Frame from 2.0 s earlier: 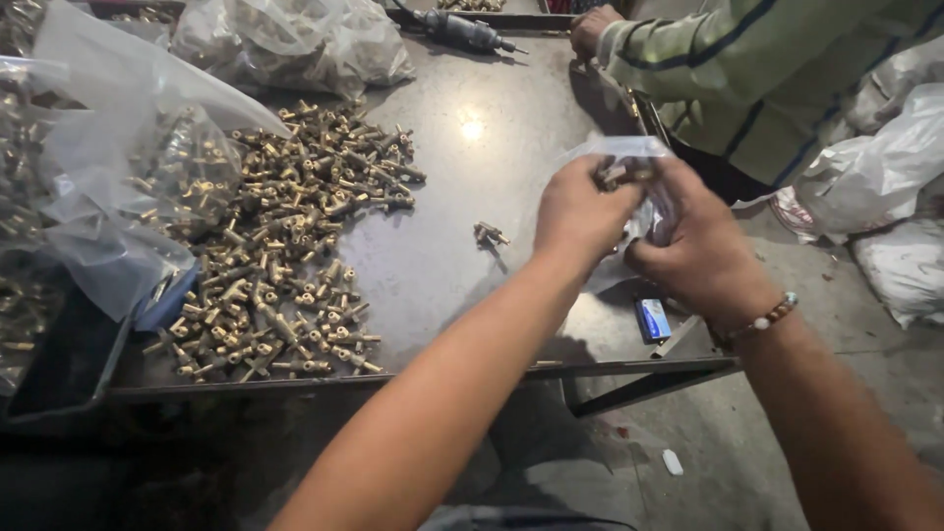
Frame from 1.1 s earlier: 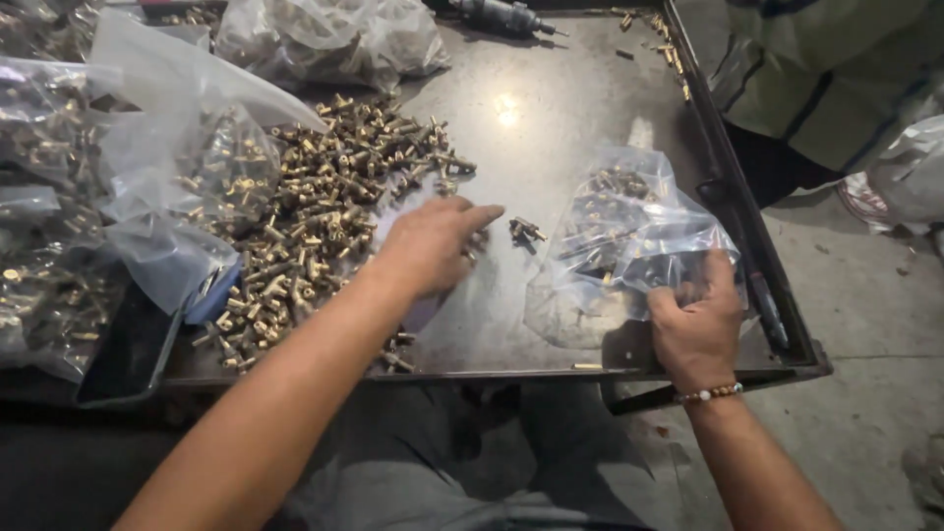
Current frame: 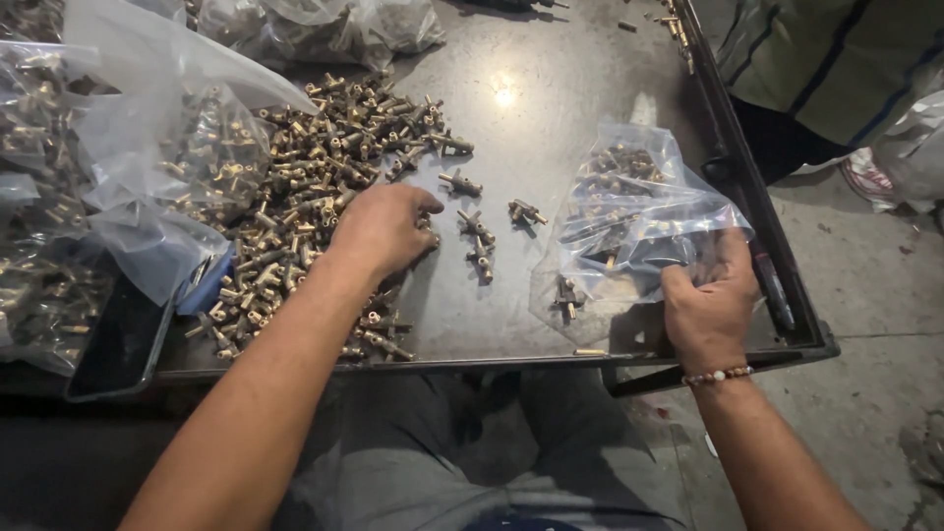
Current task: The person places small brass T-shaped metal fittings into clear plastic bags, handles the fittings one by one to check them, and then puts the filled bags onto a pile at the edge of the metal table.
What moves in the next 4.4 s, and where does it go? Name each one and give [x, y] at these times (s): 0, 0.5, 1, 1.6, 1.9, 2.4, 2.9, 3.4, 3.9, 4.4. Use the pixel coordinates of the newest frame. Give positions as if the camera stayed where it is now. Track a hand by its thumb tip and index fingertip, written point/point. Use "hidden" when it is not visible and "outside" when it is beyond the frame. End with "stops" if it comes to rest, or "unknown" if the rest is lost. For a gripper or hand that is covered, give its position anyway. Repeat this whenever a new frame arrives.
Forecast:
clear plastic bag of brass fittings: [642, 211] [637, 212] [636, 211] [634, 209] [637, 209] [635, 207] [637, 206] [631, 204] [629, 166] [686, 173]
handful of brass T-fittings: [478, 240] [478, 240] [484, 241] [484, 239] [484, 239] [483, 256] [489, 248] [497, 256] [600, 202] hidden
left hand: [429, 241]/[435, 211] [459, 185]/[452, 138] [455, 222]/[485, 188] [556, 302]/[555, 276] [558, 305]/[579, 279] [484, 286]/[483, 237] [512, 302]/[515, 227] [512, 277]/[521, 236] [652, 223]/[653, 201] [602, 204]/[595, 172]
right hand: [669, 262]/[694, 202] [666, 259]/[692, 201] [665, 257]/[688, 199] [661, 257]/[689, 199] [667, 258]/[692, 196] [666, 257]/[685, 200] [666, 258]/[690, 199] [664, 245]/[676, 160] [654, 254]/[660, 140] [730, 172]/[746, 106]

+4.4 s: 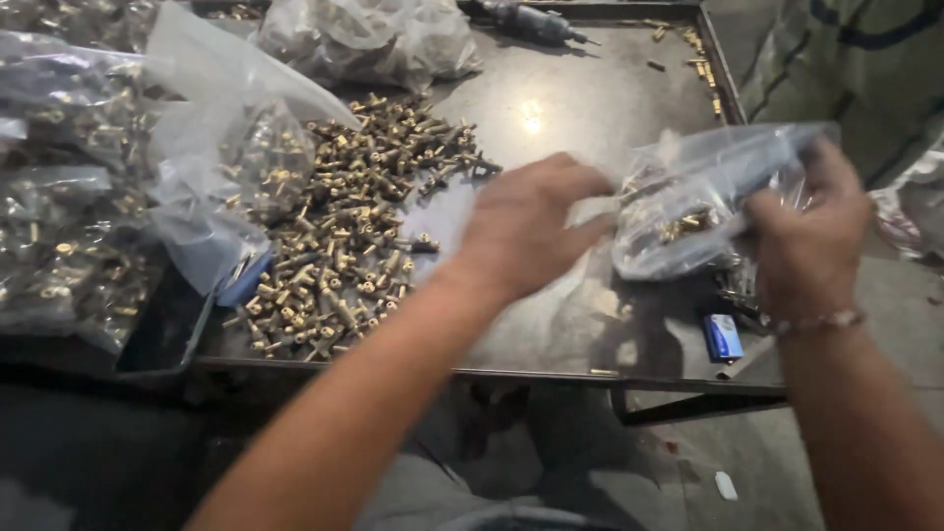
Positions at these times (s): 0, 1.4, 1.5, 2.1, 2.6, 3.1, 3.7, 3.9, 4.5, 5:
clear plastic bag of brass fittings: [701, 199] [650, 232] [648, 229] [653, 229] [676, 212] [720, 188] [758, 110] [710, 137] [653, 143] [653, 143]
translucent plastic bag: [207, 236] [207, 236] [207, 236] [207, 236] [207, 236] [207, 236] [207, 236] [207, 236] [207, 236] [177, 241]
handful of brass T-fittings: hidden [492, 263] [490, 260] [525, 260] [578, 234] hidden hidden hidden hidden hidden
left hand: [621, 224]/[615, 194] [451, 233]/[459, 223] [474, 236]/[473, 216] [555, 309]/[569, 214] [622, 239]/[615, 245] [649, 230]/[639, 173] [730, 63]/[707, 80] [557, 177]/[551, 164] [79, 100]/[56, 75] [152, 193]/[136, 169]
right hand: [744, 201]/[760, 140] [677, 291]/[712, 234] [677, 294]/[707, 243] [678, 292]/[707, 242] [691, 262]/[724, 187] [729, 231]/[735, 156] [826, 54]/[836, 21] [757, 129]/[803, 86] [563, 321]/[563, 275] [576, 316]/[576, 282]

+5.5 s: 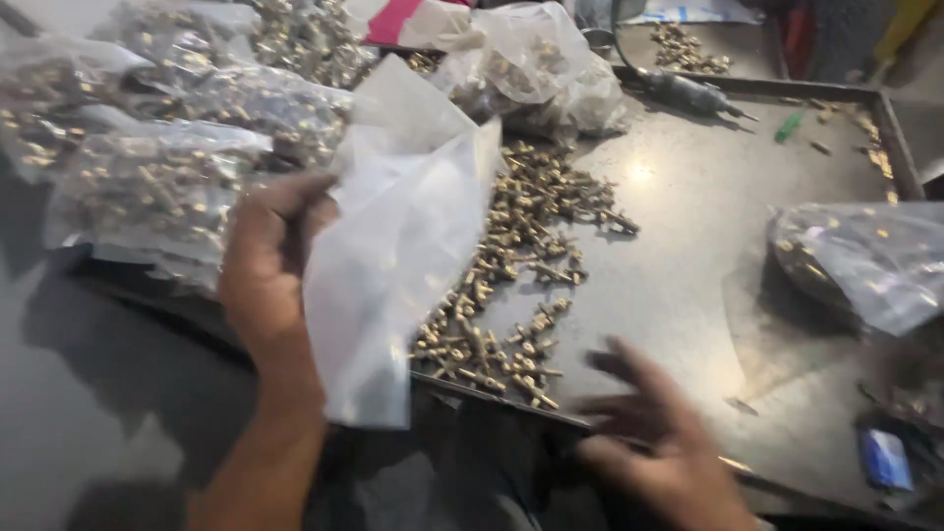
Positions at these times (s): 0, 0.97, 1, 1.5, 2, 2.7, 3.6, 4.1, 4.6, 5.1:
translucent plastic bag: [391, 280] [629, 417] [638, 401] [686, 419] [738, 373] [800, 373] [830, 379] [866, 390] [883, 391] [886, 391]
handful of brass T-fittings: hidden hidden hidden hidden hidden hidden hidden [534, 341] [619, 365] [625, 365]
left hand: [323, 202]/[319, 180] [555, 364]/[596, 360] [579, 379]/[598, 364] [592, 372]/[609, 373] [692, 353]/[660, 361] [686, 358]/[696, 343] [713, 426]/[685, 323] [535, 389]/[527, 308] [568, 392]/[595, 309] [603, 404]/[624, 353]
right hand: [590, 449]/[614, 343] [720, 412]/[731, 393] [723, 416]/[735, 401] [803, 418]/[806, 382] [831, 374]/[882, 370] [765, 376]/[765, 359] [757, 412]/[743, 371] [789, 401]/[789, 358] [808, 390]/[844, 349] [807, 390]/[843, 344]

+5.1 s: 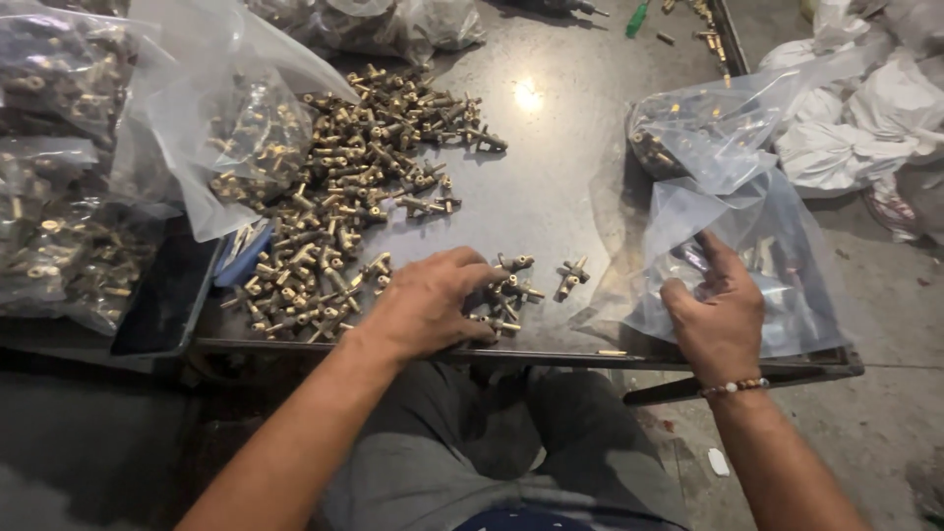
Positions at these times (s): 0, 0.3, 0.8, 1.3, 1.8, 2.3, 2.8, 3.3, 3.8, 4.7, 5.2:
translucent plastic bag: [737, 265] [740, 258] [740, 259] [715, 264] [712, 267] [715, 263] [715, 267] [720, 272] [691, 252] [664, 259] [683, 253]
handful of brass T-fittings: [506, 292] [557, 287] [591, 284] [538, 280] [517, 263] [598, 252] [585, 278] [585, 278] [627, 255] hidden hidden
handful of brass T-fittings: hidden hidden hidden hidden hidden hidden hidden hidden hidden [382, 274] [489, 296]
left hand: [488, 336]/[502, 281] [553, 332]/[600, 271] [600, 336]/[626, 276] [554, 306]/[566, 240] [532, 288]/[533, 258] [623, 257]/[612, 200] [546, 264]/[536, 232] [574, 269]/[567, 258] [611, 150]/[606, 140] [370, 301]/[384, 236] [427, 273]/[434, 220]
right hand: [670, 279]/[696, 229] [667, 279]/[694, 226] [687, 276]/[720, 222] [623, 284]/[646, 214] [612, 292]/[633, 216] [597, 298]/[618, 221] [603, 303]/[627, 225] [610, 299]/[634, 227] [709, 253]/[710, 174] [665, 288]/[686, 213] [678, 280]/[734, 206]

